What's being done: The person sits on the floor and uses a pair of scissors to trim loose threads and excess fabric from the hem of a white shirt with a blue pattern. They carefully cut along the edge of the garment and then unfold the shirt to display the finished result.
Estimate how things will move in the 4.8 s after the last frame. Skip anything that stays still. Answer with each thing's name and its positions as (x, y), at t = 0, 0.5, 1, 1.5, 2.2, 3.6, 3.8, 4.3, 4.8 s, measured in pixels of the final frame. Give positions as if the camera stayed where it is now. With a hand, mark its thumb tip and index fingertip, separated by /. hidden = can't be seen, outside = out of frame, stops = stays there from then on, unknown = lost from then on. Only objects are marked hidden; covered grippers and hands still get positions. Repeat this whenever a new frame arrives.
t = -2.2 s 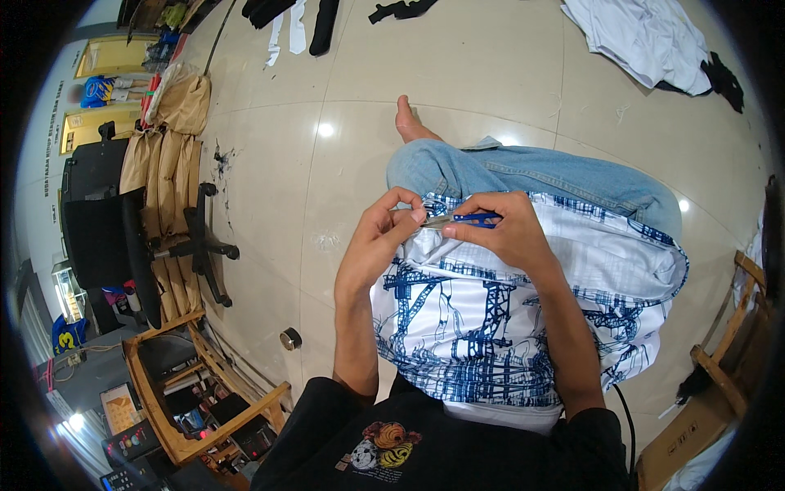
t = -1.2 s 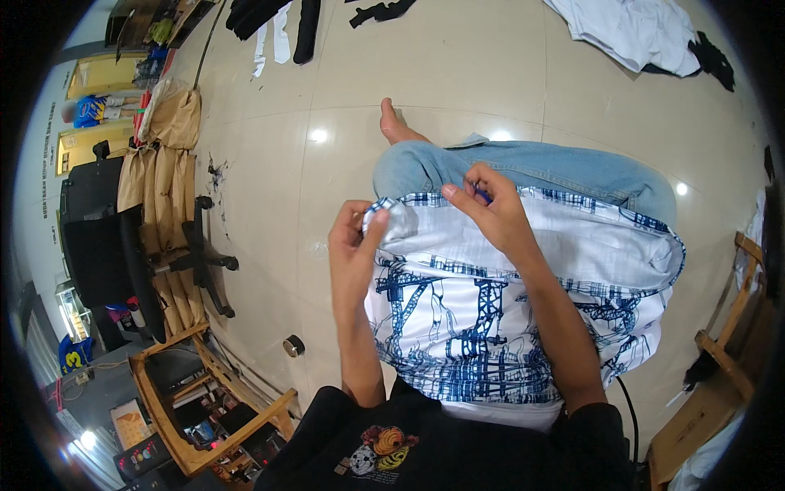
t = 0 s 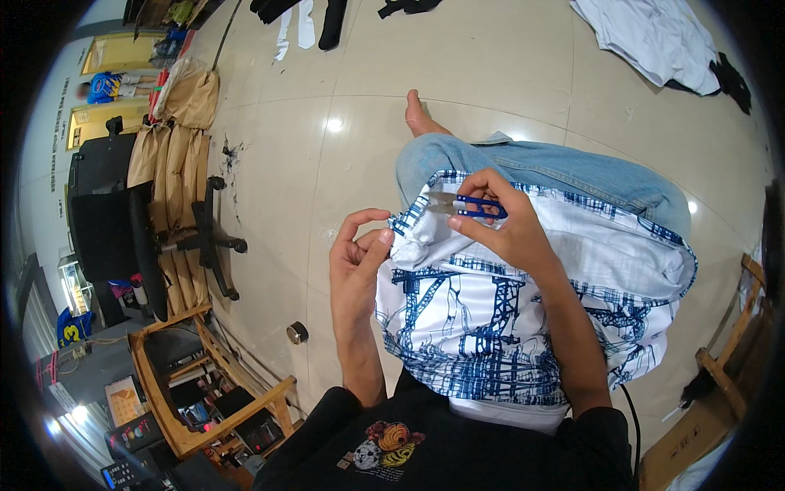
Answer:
blue-handled thread scissors: (469, 205) (460, 232) (484, 189) (497, 191) (484, 198) (450, 230) (450, 230) (448, 230) (454, 217)
left hand: (387, 234)/(382, 212) (401, 236)/(398, 214) (386, 230)/(390, 214) (380, 226)/(393, 229) (372, 215)/(402, 213) (399, 229)/(405, 209) stops
right hand: (453, 228)/(464, 200) (454, 254)/(459, 234) (468, 204)/(476, 186) (484, 176)/(485, 182) (466, 201)/(460, 206) (445, 250)/(442, 225) (448, 251)/(445, 226) (446, 252)/(441, 223) (448, 239)/(446, 210)

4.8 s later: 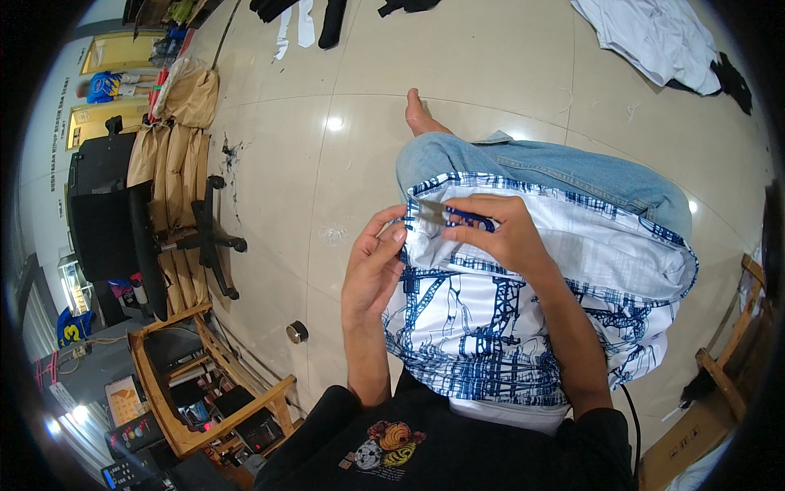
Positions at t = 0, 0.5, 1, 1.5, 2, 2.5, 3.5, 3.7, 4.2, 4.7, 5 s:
blue-handled thread scissors: (455, 216) (455, 221) (454, 220) (459, 219) (464, 212) (461, 227) (468, 224) (495, 180) (494, 194) (541, 175) (550, 171)
left hand: (402, 230)/(406, 206) (402, 239)/(394, 202) (406, 240)/(399, 204) (405, 242)/(399, 206) (405, 240)/(396, 205) (405, 239)/(393, 204) (407, 242)/(393, 206) (405, 242)/(392, 207) (379, 225)/(393, 212) (358, 219)/(390, 208) (344, 218)/(393, 202)
right hand: (449, 239)/(448, 209) (451, 240)/(453, 217) (452, 241)/(454, 222) (453, 238)/(456, 216) (455, 235)/(459, 210) (458, 246)/(457, 220) (461, 238)/(466, 217) (482, 192)/(487, 172) (473, 188)/(449, 181) (527, 157)/(508, 143) (542, 154)/(519, 144)

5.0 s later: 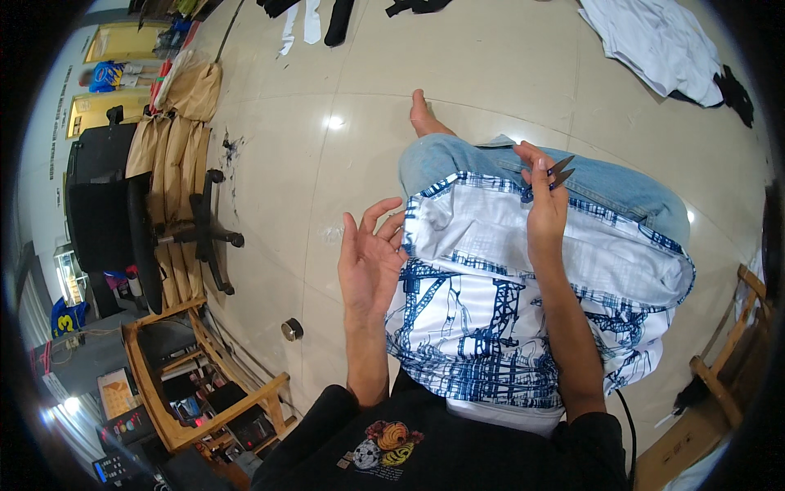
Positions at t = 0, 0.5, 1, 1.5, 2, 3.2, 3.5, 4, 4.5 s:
white shirt with blue pattern: (520, 295) (515, 296) (516, 300) (515, 298) (549, 300) (551, 322) (555, 320) (560, 315) (551, 308)
blue-handled thread scissors: (552, 176) (537, 180) (509, 191) (509, 190) (713, 292) (694, 296) (689, 282) (672, 292) (612, 279)
left hand: (346, 216)/(396, 202) (409, 232)/(415, 205) (504, 318)/(500, 278) (499, 308)/(493, 275) (412, 212)/(408, 207) (640, 276)/(647, 242) (644, 256)/(648, 222) (624, 269)/(633, 253) (601, 248)/(594, 234)
right hand: (545, 159)/(522, 148) (511, 170)/(498, 185) (479, 197)/(479, 197) (483, 192)/(478, 192) (690, 255)/(693, 263) (675, 281)/(683, 261) (669, 259)/(679, 251) (652, 278)/(665, 254) (603, 261)/(615, 250)

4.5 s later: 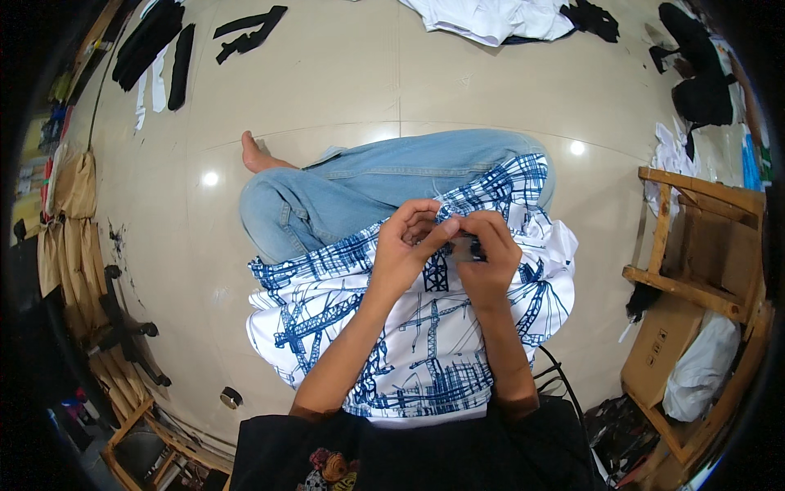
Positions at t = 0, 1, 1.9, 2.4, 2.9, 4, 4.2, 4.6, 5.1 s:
blue-handled thread scissors: (476, 248) (475, 236) (504, 239) (489, 251) (489, 249) (493, 253) (492, 254) (491, 238) (645, 224)
left hand: (450, 223)/(441, 211) (357, 170)/(360, 163) (440, 229)/(443, 218) (436, 226)/(443, 225) (437, 227)/(445, 228) (441, 235)/(446, 240) (443, 235)/(449, 240) (443, 236)/(446, 238) (445, 238)/(447, 231)
right hand: (459, 234)/(466, 219) (456, 233)/(458, 214) (478, 248)/(493, 229) (477, 266)/(493, 243) (479, 264)/(492, 238) (485, 266)/(495, 244) (486, 267)/(496, 247) (464, 245)/(478, 224) (625, 191)/(617, 192)

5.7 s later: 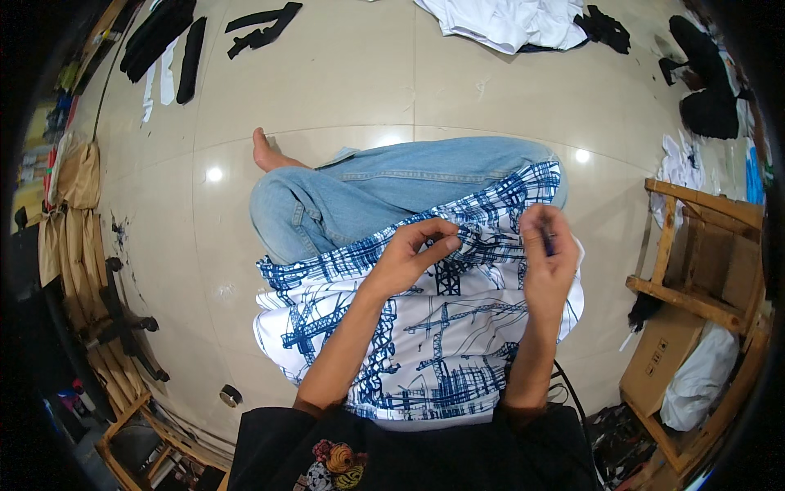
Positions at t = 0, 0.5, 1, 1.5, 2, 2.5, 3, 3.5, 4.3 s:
white shirt with blue pattern: (423, 304) (422, 304) (422, 304) (422, 304) (422, 303) (422, 304) (434, 306) (444, 307) (435, 310)
blue-handled thread scissors: (547, 241) (522, 245) (612, 248) (650, 228) (501, 268) (498, 264) (559, 248) (542, 229) (524, 256)
left hand: (458, 244)/(459, 241) (457, 245)/(461, 240) (454, 244)/(460, 228) (458, 260)/(467, 228) (462, 267)/(470, 213) (444, 231)/(461, 222) (488, 210)/(489, 221) (476, 208)/(488, 197) (469, 213)/(466, 226)
right hand: (518, 222)/(520, 217) (499, 239)/(503, 226) (593, 232)/(604, 214) (622, 201)/(628, 196) (475, 257)/(484, 244) (469, 258)/(483, 244) (532, 252)/(527, 239) (524, 235)/(517, 220) (492, 252)/(501, 241)

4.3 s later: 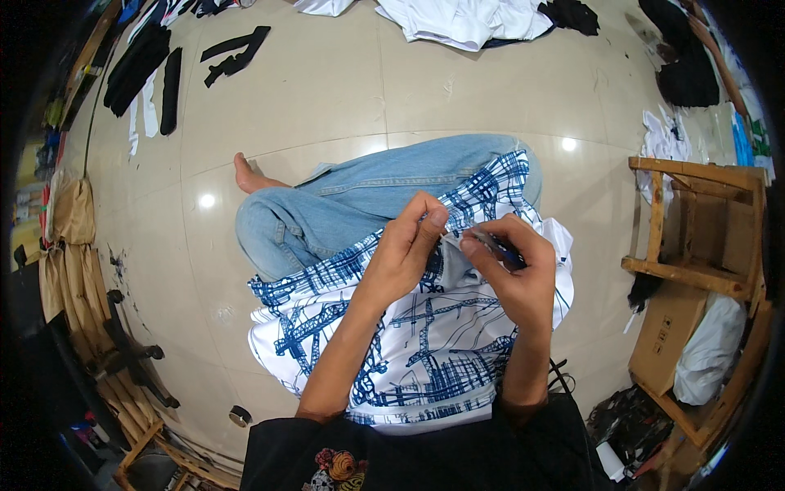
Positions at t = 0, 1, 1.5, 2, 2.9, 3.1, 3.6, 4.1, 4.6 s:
blue-handled thread scissors: (500, 249) (517, 226) (503, 263) (506, 268) (524, 249) (523, 247) (519, 237) (511, 229) (521, 246)
left hand: (440, 213)/(440, 226) (444, 226)/(443, 234) (457, 237)/(454, 238) (466, 245)/(462, 243) (424, 189)/(435, 202) (361, 139)/(359, 134) (463, 228)/(463, 223) (444, 206)/(442, 204) (446, 234)/(441, 206)
right hand: (467, 249)/(475, 237) (484, 225)/(497, 216) (486, 280)/(506, 268) (488, 283)/(508, 272) (498, 256)/(496, 247) (497, 254)/(496, 246) (495, 247)/(491, 243) (491, 234)/(485, 239) (487, 233)/(490, 223)

